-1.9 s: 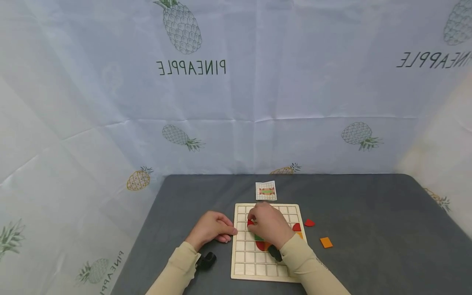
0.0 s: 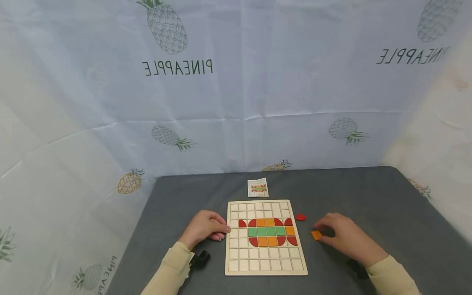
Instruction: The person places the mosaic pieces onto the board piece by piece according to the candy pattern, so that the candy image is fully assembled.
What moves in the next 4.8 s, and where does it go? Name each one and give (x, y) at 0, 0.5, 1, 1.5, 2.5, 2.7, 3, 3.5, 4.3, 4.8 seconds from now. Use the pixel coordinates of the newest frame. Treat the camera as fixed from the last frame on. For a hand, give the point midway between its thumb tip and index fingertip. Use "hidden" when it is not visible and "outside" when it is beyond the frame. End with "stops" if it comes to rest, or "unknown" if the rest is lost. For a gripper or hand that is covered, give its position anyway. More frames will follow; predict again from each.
orange square mosaic piece: (316, 235) (317, 235) (290, 224) (254, 224) (243, 232) stops
right hand: (318, 240) (320, 240) (292, 230) (256, 230) (244, 236) (245, 236) (261, 228) (301, 221) stops

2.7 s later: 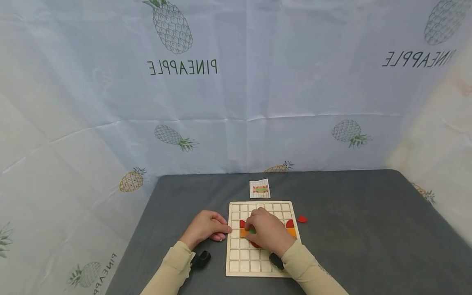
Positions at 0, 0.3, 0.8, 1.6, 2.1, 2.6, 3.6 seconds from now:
red quarter-circle mosaic piece: (302, 220) (302, 220) (302, 219) (303, 219) (303, 218) (279, 223) (244, 242)
right hand: (246, 237) (262, 229) (303, 223) (302, 225) (302, 224) (276, 230) (244, 246)

